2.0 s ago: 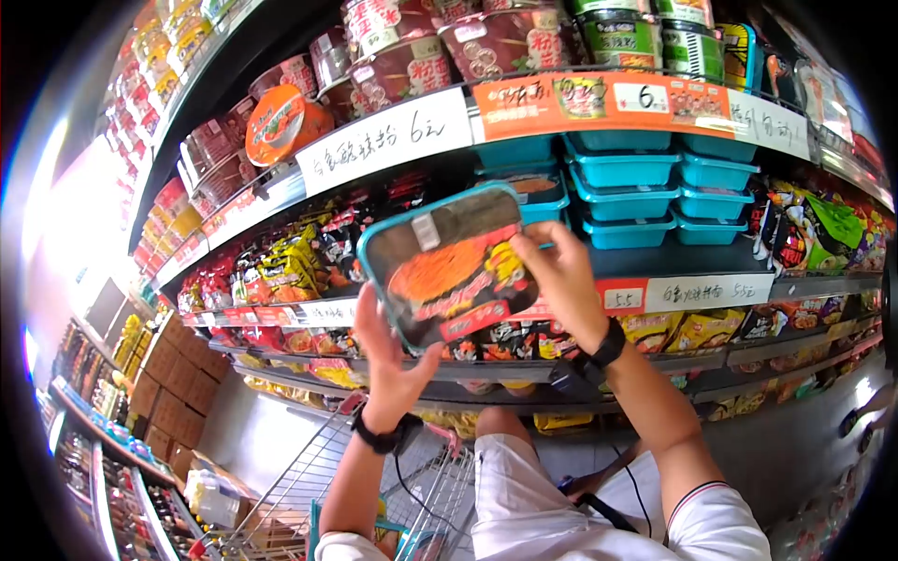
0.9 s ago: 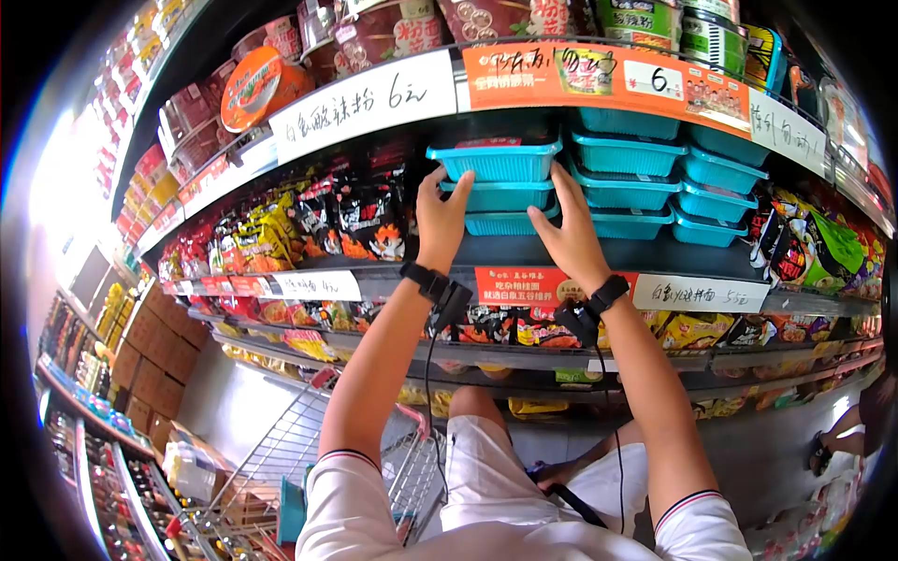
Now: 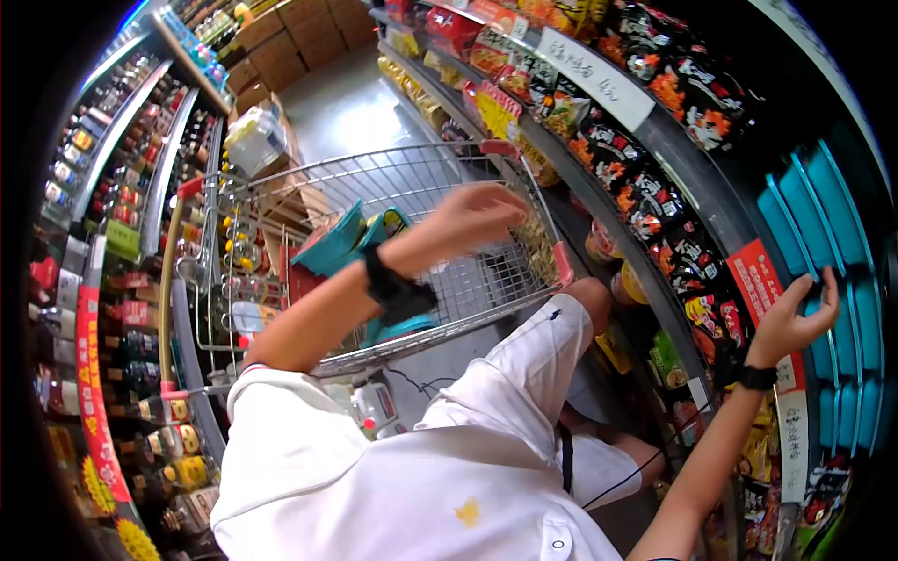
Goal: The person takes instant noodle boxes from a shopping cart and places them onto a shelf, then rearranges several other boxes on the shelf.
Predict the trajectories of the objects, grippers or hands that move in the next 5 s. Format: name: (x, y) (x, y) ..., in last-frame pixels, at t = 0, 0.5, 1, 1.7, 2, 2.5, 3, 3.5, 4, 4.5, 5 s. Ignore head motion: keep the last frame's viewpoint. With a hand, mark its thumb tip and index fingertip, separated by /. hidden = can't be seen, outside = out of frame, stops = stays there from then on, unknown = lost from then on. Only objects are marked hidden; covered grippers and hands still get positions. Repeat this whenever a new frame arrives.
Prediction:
teal noodle box with black lid: (400, 330) (400, 330) (403, 324) (440, 227) (646, 153) (853, 264) (878, 243) (866, 211) (865, 198) stops
left hand: (520, 214)/(525, 213) (379, 279)/(388, 283) (393, 292)/(399, 289) (400, 225)/(418, 231) (553, 186)/(552, 126) (786, 285)/(802, 184) (867, 220)/(861, 180) (853, 190)/(836, 153) (845, 178)/(821, 145) (809, 249)/(828, 191) (780, 253)/(789, 190)
right hand: (810, 274)/(829, 269) (399, 208)/(405, 208) (415, 307)/(434, 315) (484, 226)/(484, 197) (681, 198)/(736, 177) (885, 339)/(885, 314) unknown

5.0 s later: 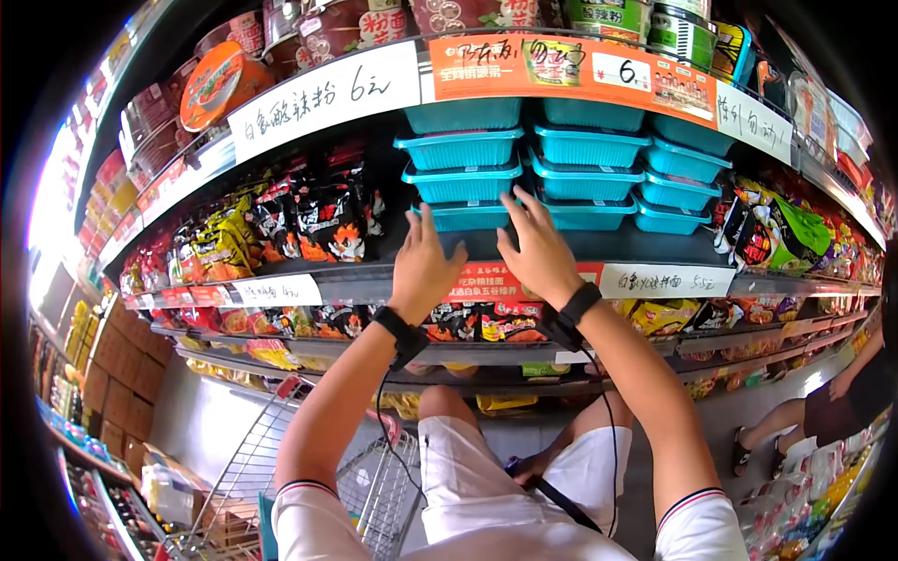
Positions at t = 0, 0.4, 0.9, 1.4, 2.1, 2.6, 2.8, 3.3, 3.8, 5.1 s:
teal noodle box with black lid: (267, 533) (267, 533) (267, 533) (267, 528) (285, 496) (303, 445) (387, 403) (674, 229) (704, 224) (700, 228)
left hand: (460, 247)/(418, 205) (463, 247)/(429, 212) (261, 454)/(258, 440) (242, 536)/(254, 539) (288, 510)/(284, 506) (274, 480)/(287, 471) (333, 452)/(315, 424) (617, 269)/(614, 235) (674, 237)/(661, 228) (472, 428)/(464, 408)
right hand: (501, 234)/(509, 195) (495, 236)/(502, 218) (330, 375)/(327, 376) (260, 486)/(264, 492) (303, 493)/(309, 489) (329, 447)/(335, 425) (447, 420)/(435, 392) (704, 267)/(715, 241) (732, 254)/(740, 244) (568, 353)/(564, 349)

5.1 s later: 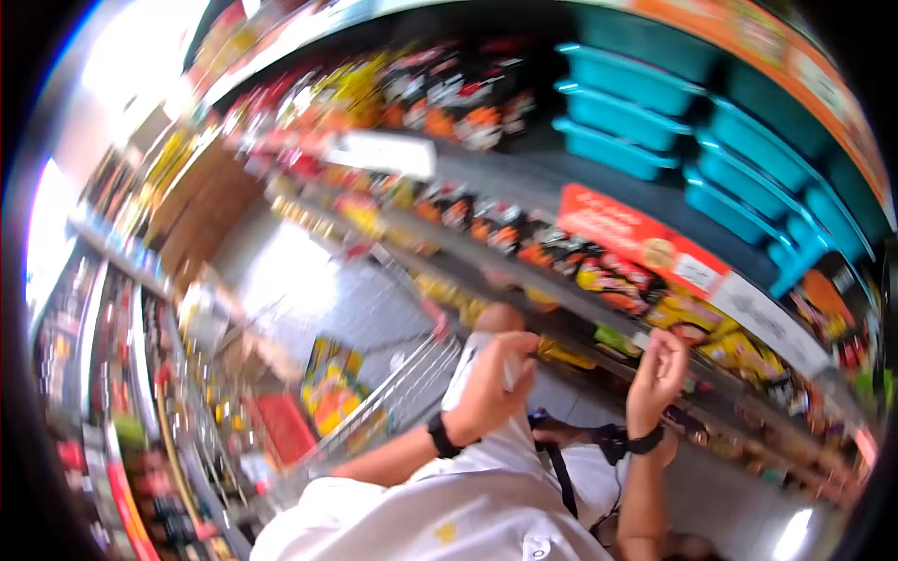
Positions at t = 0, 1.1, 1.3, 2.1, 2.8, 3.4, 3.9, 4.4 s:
teal noodle box with yellow lid: (331, 396) (323, 393) (329, 392) (330, 297) (617, 135) (600, 142) stops
left hand: (526, 367)/(529, 343) (314, 384)/(325, 387) (322, 382)/(334, 384) (292, 337)/(296, 316) (560, 181)/(533, 104) (551, 177)/(529, 115) (369, 281)/(366, 259) (314, 345)/(324, 345)
right hand: (655, 341)/(653, 335) (340, 351)/(347, 355) (353, 352)/(369, 353) (349, 330)/(369, 276) (670, 213)/(710, 173) (648, 214)/(681, 176) (586, 263)/(613, 223) (364, 321)/(369, 303)

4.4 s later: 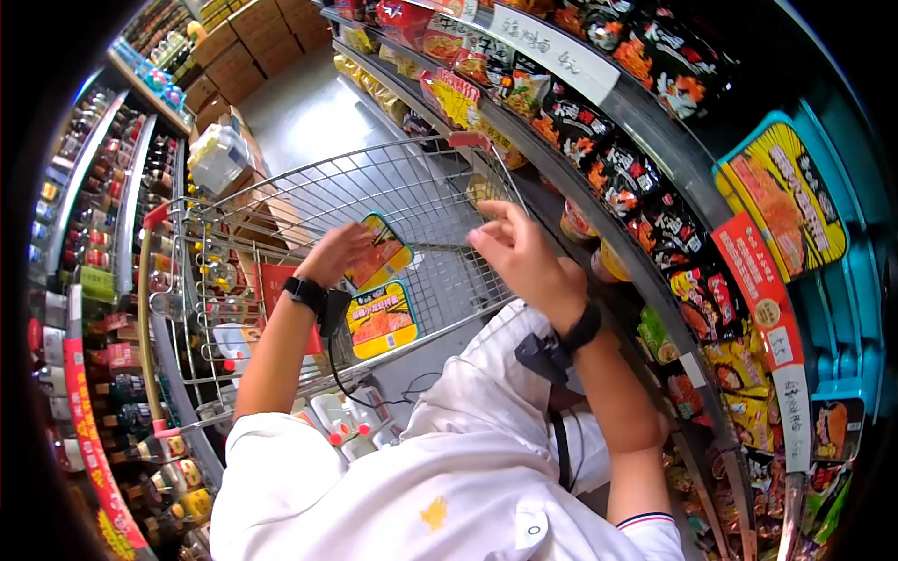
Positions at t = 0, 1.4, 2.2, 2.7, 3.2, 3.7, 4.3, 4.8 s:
teal noodle box with yellow lid: (780, 196) (780, 196) (780, 196) (780, 196) (780, 196) (780, 196) (789, 208) (794, 223)
teal noodle box with yellow lid: (379, 321) (409, 313) (440, 190) (767, 309) (844, 337) (836, 330) (837, 334) (836, 342)
left hand: (357, 227)/(368, 231) (392, 316)/(390, 327) (387, 212)/(379, 204) (718, 299)/(730, 288) (814, 327)/(824, 299) (800, 316)/(830, 279) (781, 236)/(766, 149) (780, 247)/(771, 162)
right hand: (472, 235)/(478, 211) (424, 284)/(431, 280) (490, 206)/(512, 175) (758, 384)/(785, 381) (830, 385)/(853, 395) (826, 372)/(848, 390) (827, 368)/(847, 397) (823, 380)/(845, 411)

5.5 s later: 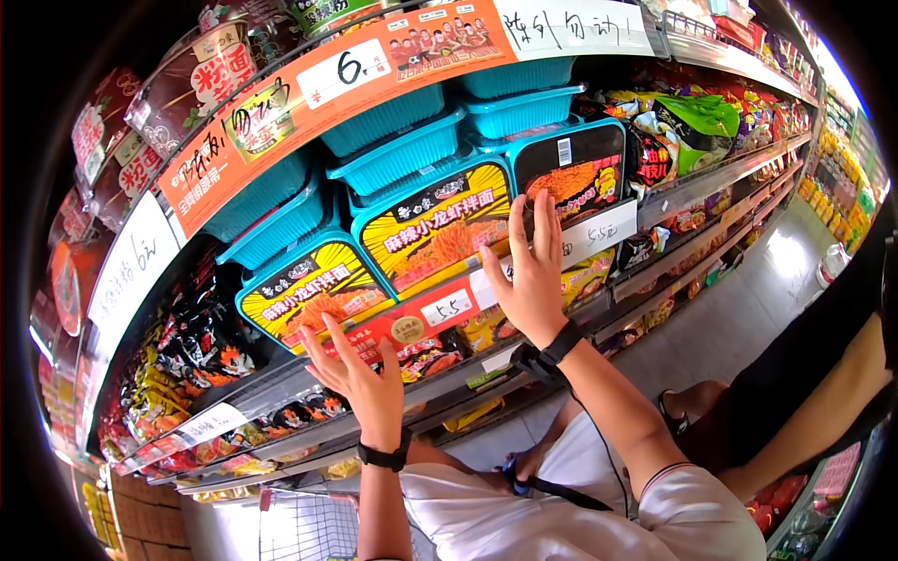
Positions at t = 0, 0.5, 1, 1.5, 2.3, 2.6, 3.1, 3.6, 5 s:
teal noodle box with yellow lid: outside outside outside outside outside (274, 544) (268, 347) (280, 228) (299, 251)
left hand: (381, 342)/(327, 317) (331, 480)/(320, 471) outside outside outside outside (258, 424)/(252, 414) (253, 299)/(242, 279) (276, 341)/(207, 317)
right hand: (489, 250)/(521, 197) (407, 382)/(397, 351) (267, 529)/(267, 530) outside/(340, 557) outside/(315, 560) (294, 548)/(282, 526) (340, 370)/(332, 323) (352, 217)/(339, 159) (407, 208)/(398, 178)

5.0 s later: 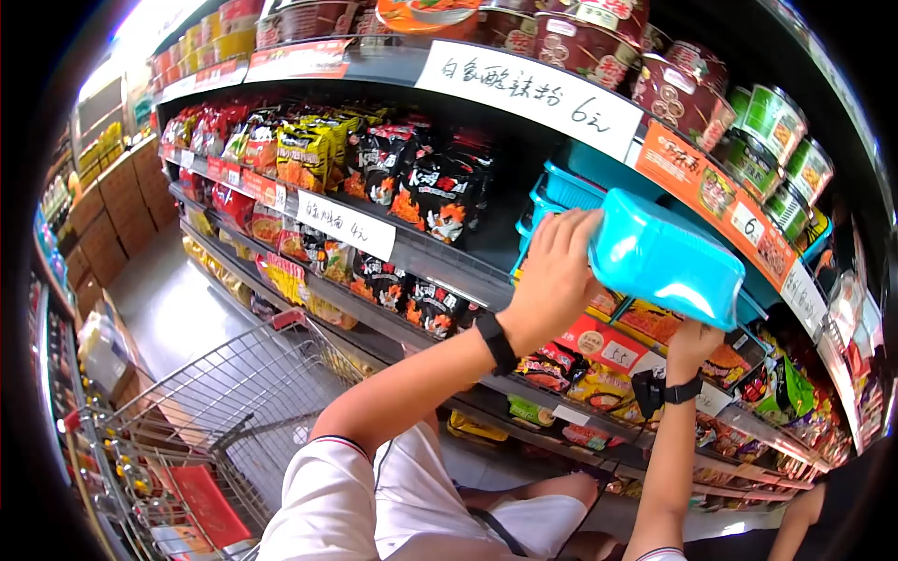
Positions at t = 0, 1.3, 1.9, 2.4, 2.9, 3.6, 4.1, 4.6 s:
teal noodle box with yellow lid: (540, 259) (540, 259) (540, 259) (532, 251) (533, 250) (517, 246) (525, 255) (518, 255)
teal noodle box with yellow lid: (648, 323) (648, 323) (648, 323) (648, 323) (648, 323) (657, 305) (640, 334) (642, 335)
teal noodle box with yellow lid: (665, 259) (519, 200) (511, 203) (521, 204) (537, 207) (540, 192) stops
left hand: (593, 273)/(601, 214) (508, 227)/(512, 205) (507, 244)/(487, 206) (543, 278)/(489, 212) (558, 273)/(515, 209) (554, 268)/(537, 211) (571, 276)/(579, 230) (557, 281)/(561, 246)
right hand: (695, 298)/(703, 280) (494, 286)/(502, 245) (581, 327)/(606, 295) (596, 325)/(629, 296) (650, 360)/(686, 343) (665, 355)/(702, 344) (671, 362)/(685, 356) (674, 363)/(690, 354)

